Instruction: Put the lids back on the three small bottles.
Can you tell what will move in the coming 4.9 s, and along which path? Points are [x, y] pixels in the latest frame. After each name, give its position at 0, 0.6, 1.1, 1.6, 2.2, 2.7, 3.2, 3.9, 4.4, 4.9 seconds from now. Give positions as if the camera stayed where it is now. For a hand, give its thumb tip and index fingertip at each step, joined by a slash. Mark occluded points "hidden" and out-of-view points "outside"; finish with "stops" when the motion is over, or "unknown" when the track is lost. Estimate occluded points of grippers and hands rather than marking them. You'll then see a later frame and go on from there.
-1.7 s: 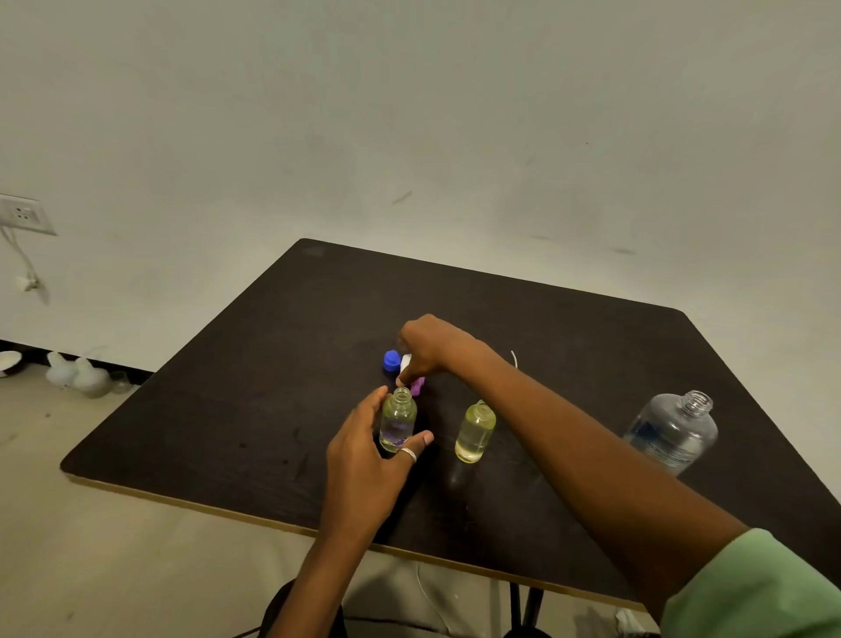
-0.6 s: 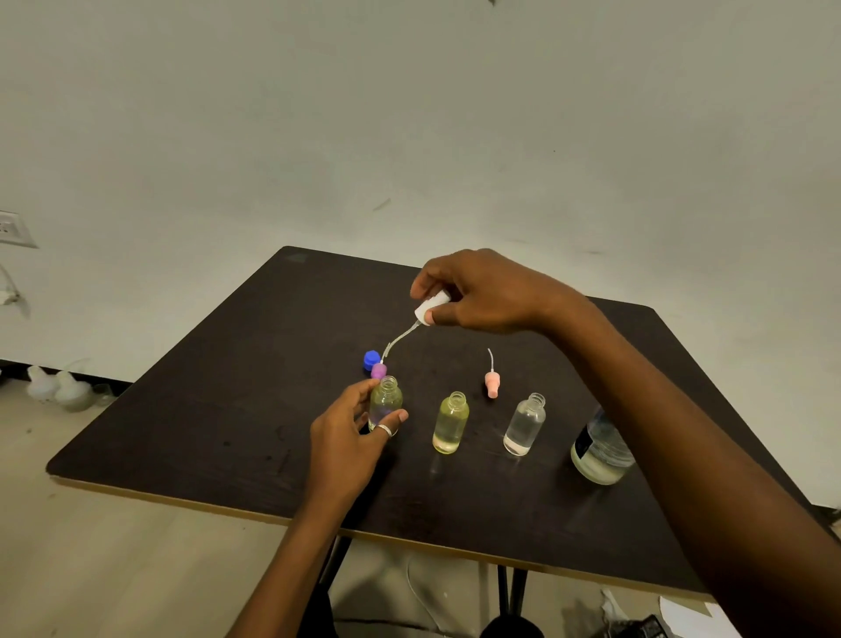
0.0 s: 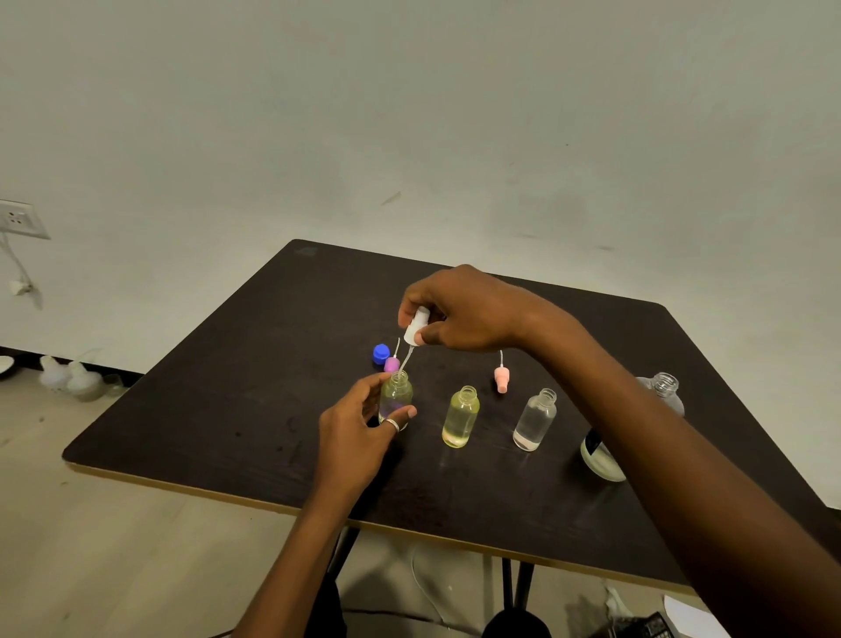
white spray cap: [417, 326] [402, 367] [399, 366] [400, 378] [400, 369] [401, 362] [400, 371] hidden hidden hidden
left hand: [413, 414]/[393, 375] [413, 413]/[392, 375] [413, 414]/[394, 376] [413, 413]/[392, 376] [413, 414]/[394, 376] [413, 412]/[390, 374] [413, 413]/[392, 374] [406, 414]/[392, 380] [395, 418]/[390, 385] [394, 410]/[387, 395]
right hand: [418, 335]/[403, 325] [409, 370]/[387, 369] [389, 372]/[396, 364] [374, 354]/[404, 360] [399, 371]/[396, 368] [378, 369]/[400, 362] [397, 379]/[387, 370] [385, 358]/[415, 368] [393, 352]/[409, 371] [402, 352]/[410, 373]

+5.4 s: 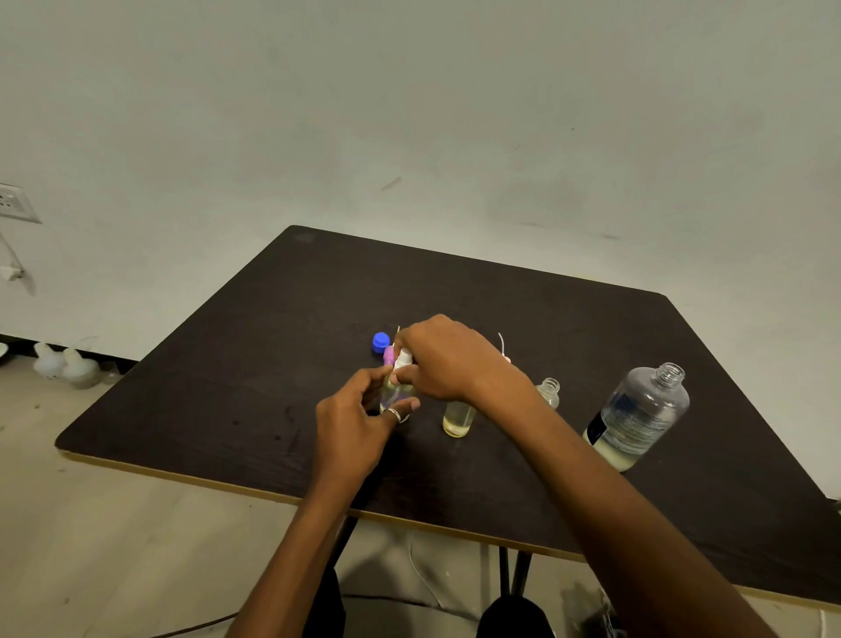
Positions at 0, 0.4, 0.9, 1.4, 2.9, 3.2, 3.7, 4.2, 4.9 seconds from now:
purple spray cap: [389, 355] [389, 355] [389, 355] [389, 355] [465, 297] [502, 310] [519, 315] [479, 374] [474, 376]
left hand: [418, 404]/[396, 369] [404, 406]/[392, 374] [416, 402]/[392, 365] [424, 427]/[393, 392] [487, 427]/[447, 380] [489, 425]/[455, 381] [482, 419]/[464, 384] stops
right hand: [399, 371]/[400, 356] [396, 374]/[407, 362] [388, 343]/[437, 354] [445, 302]/[449, 301] [465, 312]/[461, 299] [498, 317]/[494, 300] [510, 323]/[495, 308] [481, 376]/[461, 373] [481, 377]/[457, 377]

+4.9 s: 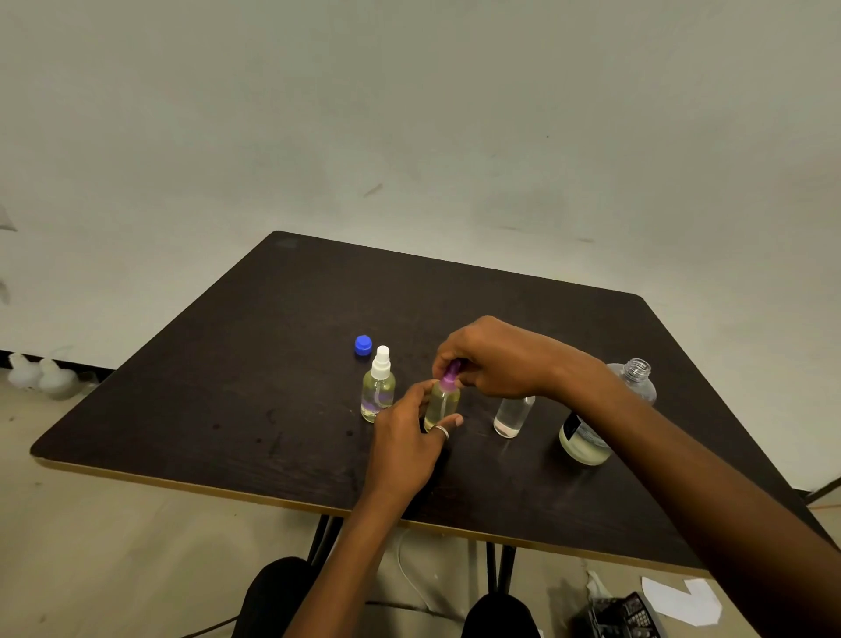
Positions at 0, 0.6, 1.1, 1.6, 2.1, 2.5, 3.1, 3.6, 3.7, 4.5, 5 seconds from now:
left hand: [459, 418]/[441, 382] [460, 418]/[443, 387] [459, 418]/[441, 384] [459, 418]/[443, 386] [460, 418]/[442, 388] [460, 418]/[441, 391] [459, 419]/[441, 387] [445, 427]/[439, 395] [444, 424]/[438, 398] [472, 433]/[421, 377] [552, 450]/[508, 392]
right hand: [458, 376]/[435, 376] [436, 375]/[455, 375] [449, 394]/[427, 363] [451, 382]/[435, 377] [420, 376]/[460, 377] [451, 392]/[426, 377] [439, 383]/[442, 375] [441, 379]/[453, 378] [442, 378]/[456, 379] [471, 320]/[498, 323] [507, 318]/[519, 328]

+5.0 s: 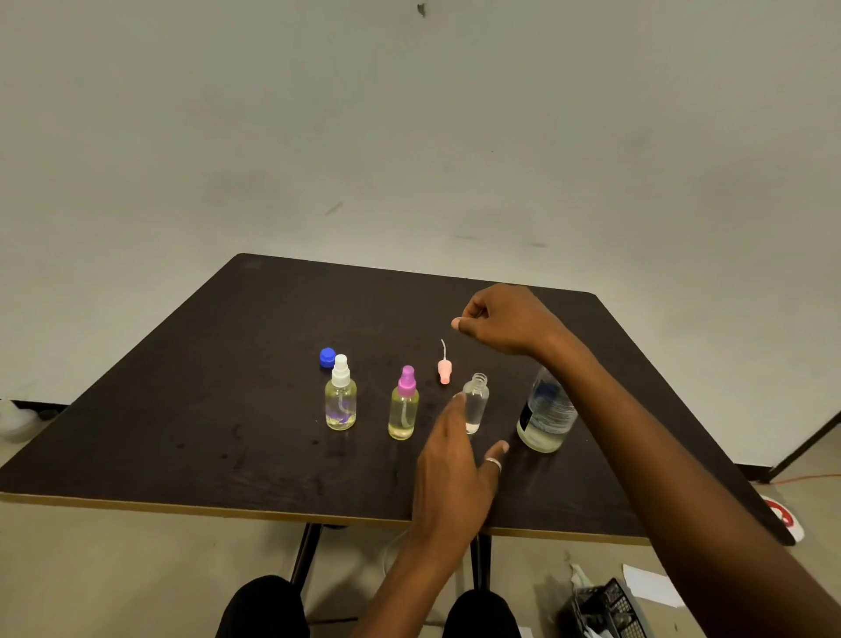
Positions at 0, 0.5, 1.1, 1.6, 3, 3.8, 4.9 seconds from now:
peach pink spray cap: [444, 370] [444, 370] [445, 353] [508, 312] [472, 381] stops
left hand: [503, 439]/[461, 389] [487, 417]/[471, 392] [479, 433]/[463, 403] [483, 421]/[467, 396] stops
right hand: [455, 320]/[468, 329] [446, 338]/[460, 344] [446, 365]/[453, 364] [503, 325]/[492, 314] [463, 387]/[468, 384] [457, 390]/[457, 371] [469, 389]/[466, 382]

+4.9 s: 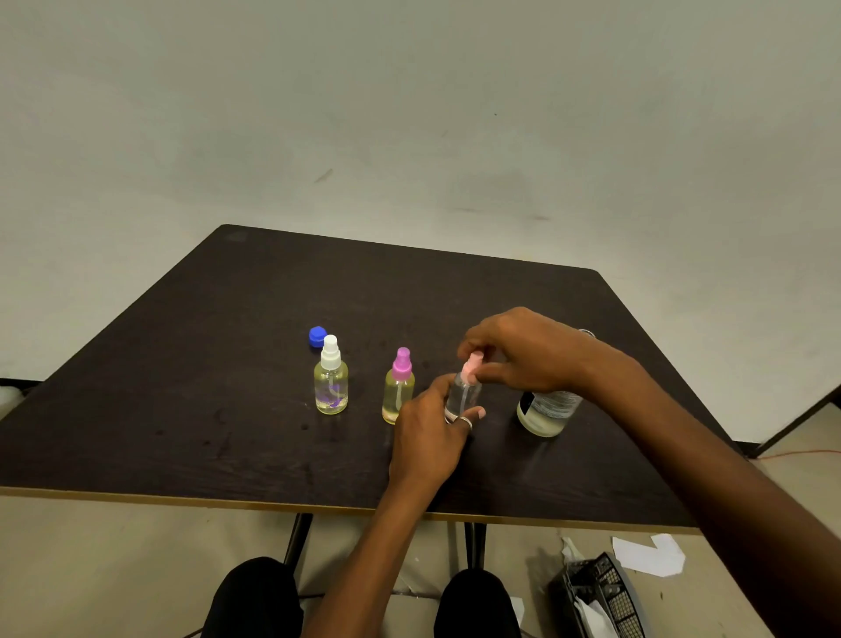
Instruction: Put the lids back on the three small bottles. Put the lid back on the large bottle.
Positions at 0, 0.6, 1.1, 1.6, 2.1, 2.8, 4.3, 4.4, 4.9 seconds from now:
blue bottle cap: [317, 337] [317, 337] [317, 337] [317, 337] [317, 337] [317, 337] [375, 292] [421, 282] [596, 312]
left hand: [483, 407]/[465, 378] [483, 408]/[464, 375] [482, 408]/[464, 377] [481, 407]/[461, 378] [489, 406]/[458, 374] [472, 448]/[454, 421] [462, 447]/[451, 440] [466, 444]/[454, 450] [610, 402]/[548, 330]
right hand: [468, 372]/[465, 365] [478, 372]/[462, 368] [477, 373]/[465, 366] [478, 374]/[465, 363] [471, 372]/[461, 341] [371, 319]/[369, 305] [384, 299]/[368, 287] [423, 289]/[405, 278] [605, 325]/[581, 307]

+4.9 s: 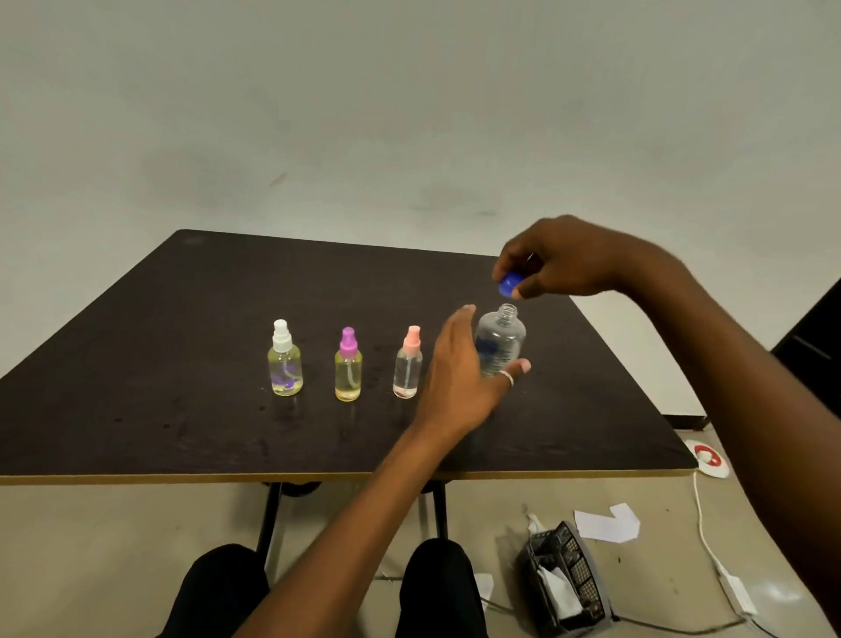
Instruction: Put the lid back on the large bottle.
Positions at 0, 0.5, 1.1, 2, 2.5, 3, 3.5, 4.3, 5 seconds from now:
blue bottle cap: [510, 284] [512, 308] [510, 303] [514, 305] [509, 306] [513, 302] [502, 301] [487, 301] [488, 310]
left hand: [527, 362]/[477, 305] [532, 358]/[498, 316] [531, 355]/[494, 311] [531, 356]/[496, 312] [531, 357]/[496, 314] [531, 357]/[494, 310] [530, 354]/[494, 314] [509, 351]/[474, 311] [509, 352]/[473, 312]
right hand: [519, 295]/[499, 282] [516, 318]/[499, 306] [503, 312]/[500, 303] [498, 279]/[518, 291] [510, 312]/[495, 300] [490, 303]/[521, 311] [483, 293]/[510, 304] [478, 303]/[489, 306] [470, 292]/[505, 298]

